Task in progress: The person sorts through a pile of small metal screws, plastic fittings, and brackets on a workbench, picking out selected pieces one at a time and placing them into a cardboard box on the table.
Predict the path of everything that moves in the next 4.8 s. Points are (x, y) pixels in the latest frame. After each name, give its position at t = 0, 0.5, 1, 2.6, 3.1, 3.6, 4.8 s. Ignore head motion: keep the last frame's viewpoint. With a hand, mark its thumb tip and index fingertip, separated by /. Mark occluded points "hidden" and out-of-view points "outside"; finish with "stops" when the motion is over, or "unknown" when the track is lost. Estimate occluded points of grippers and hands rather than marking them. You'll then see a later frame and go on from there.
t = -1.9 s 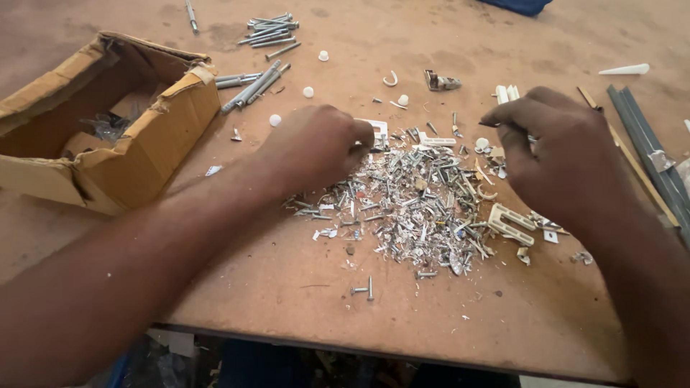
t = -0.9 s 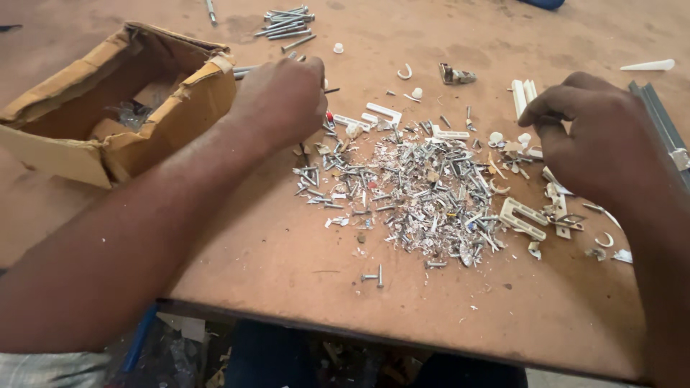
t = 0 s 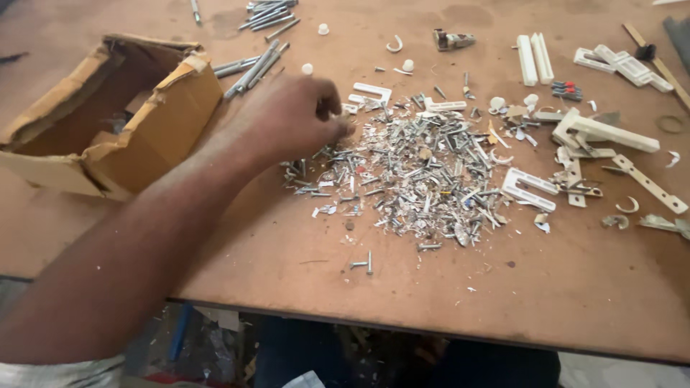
left hand: (343, 126)/(328, 114) (320, 101)/(330, 94) (338, 120)/(341, 116) (284, 109)/(290, 108) (247, 99)/(250, 94) (216, 135)/(221, 120) (229, 203)/(210, 196)
right hand: (624, 38)/(609, 41) (630, 37)/(619, 36) (621, 24)/(615, 18) (569, 25)/(577, 29) (552, 22)/(560, 27) unknown

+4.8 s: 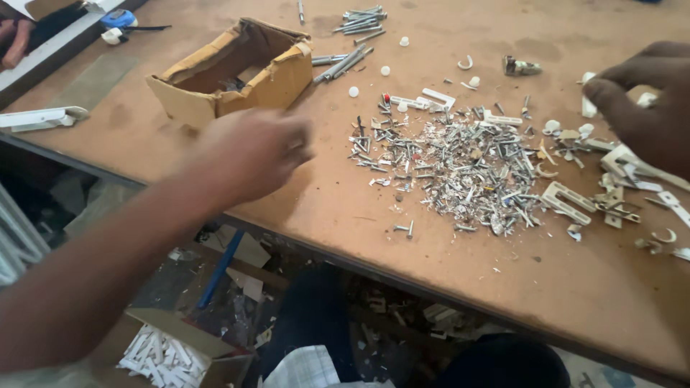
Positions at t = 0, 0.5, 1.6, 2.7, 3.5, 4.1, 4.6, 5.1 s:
small white plastic scrap: hidden hidden hidden hidden hidden (646, 151) outside hidden
left hand: (306, 157)/(292, 149) (351, 131)/(352, 130) (162, 240)/(174, 221) (441, 40)/(445, 40) (392, 41)/(404, 38) (405, 53)/(409, 50) (398, 56)/(406, 54) (399, 58)/(407, 56)
right hand: (595, 88)/(602, 85) (590, 94)/(598, 93) (587, 100)/(593, 95) (578, 102)/(588, 100) (626, 127)/(634, 118) (660, 145)/(659, 137) outside outside

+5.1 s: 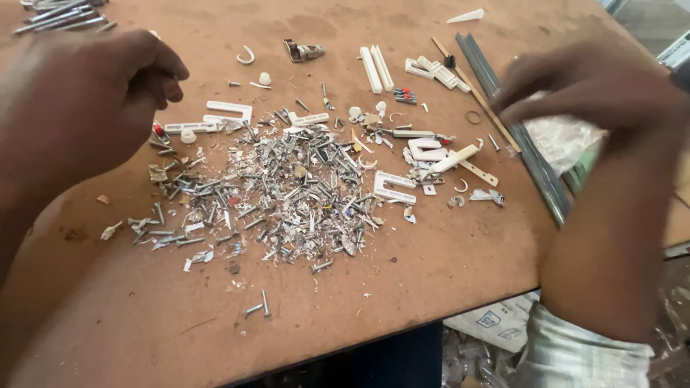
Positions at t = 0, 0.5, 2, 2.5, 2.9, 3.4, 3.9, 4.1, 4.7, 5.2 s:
long white plastic bar: (455, 158) (476, 144) (471, 137) stops
right hand: (501, 126)/(489, 108) (472, 134)/(472, 121) (471, 133)/(471, 120) (420, 177)/(407, 151) (425, 162)/(417, 151) (431, 155)/(425, 149) (512, 105)/(511, 89) (459, 131)/(449, 114) (374, 124)/(376, 114) (391, 105)/(388, 97)

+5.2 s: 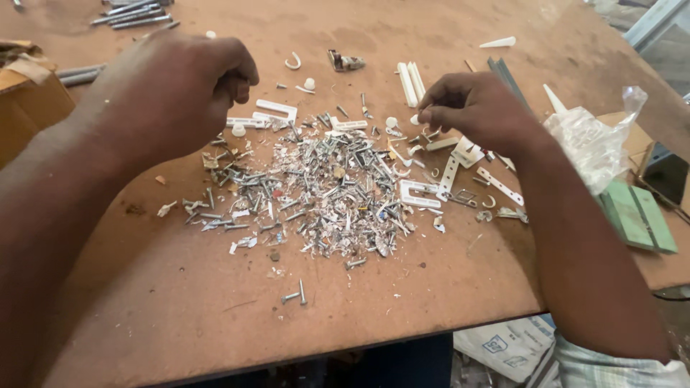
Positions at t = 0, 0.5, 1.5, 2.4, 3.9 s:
left hand: (224, 83)/(242, 79) (227, 84)/(243, 79) (224, 77)/(247, 71) (264, 99)/(267, 84) outside
right hand: (427, 120)/(424, 112) (406, 141)/(402, 129) (618, 75)/(622, 65) (407, 141)/(412, 132) (403, 123)/(415, 101)

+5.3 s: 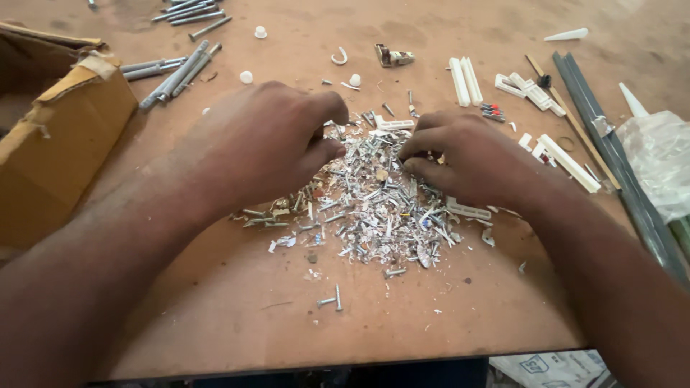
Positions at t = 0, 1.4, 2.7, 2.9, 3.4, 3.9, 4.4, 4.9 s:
screw with white plastic end: hidden hidden (431, 132) (448, 121) (454, 114) (458, 112) (460, 111) (475, 90)
left hand: (337, 147)/(333, 124) (324, 117)/(322, 89) (305, 114)/(301, 100) (298, 109)/(302, 95) (299, 126)/(329, 105) (290, 106)/(310, 97) (315, 102)/(326, 87) unknown
right hand: (413, 168)/(407, 159) (572, 84)/(578, 76) (431, 144)/(418, 130) (442, 132)/(430, 107) (457, 124)/(441, 102) (453, 123)/(446, 99) (460, 123)/(450, 99) (483, 109)/(465, 76)

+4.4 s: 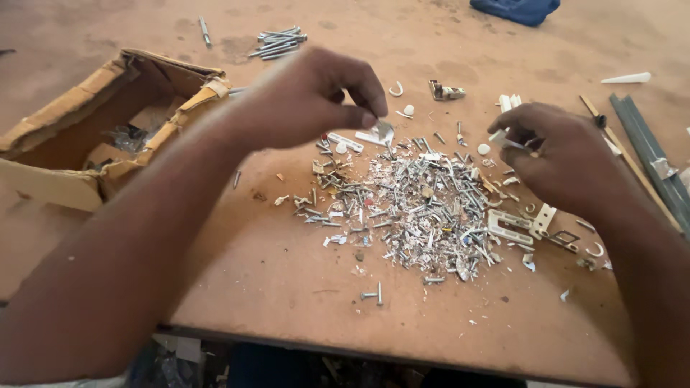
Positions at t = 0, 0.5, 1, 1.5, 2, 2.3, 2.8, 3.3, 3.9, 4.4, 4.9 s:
white U-shaped plastic shim: (372, 135) (372, 135) (381, 139) (374, 116) (318, 52) (295, 45) (313, 54) (325, 66) (323, 67) (334, 93) (352, 120)
white U-shaped plastic shim: (510, 226) (510, 226) (511, 232) (505, 223) (571, 133) (647, 89) (678, 90) (625, 106) (490, 190) stops
screw with white plastic end: (508, 141) (523, 122) hidden hidden hidden hidden hidden hidden hidden hidden hidden
right hand: (507, 152)/(498, 130) (531, 140)/(514, 109) (521, 230)/(519, 215) (516, 238)/(515, 208) (580, 139)/(562, 118) (687, 71)/(638, 61) outside/(641, 83) (644, 82)/(599, 95) (548, 150)/(531, 138) (590, 168)/(585, 158) (571, 192)/(565, 167)

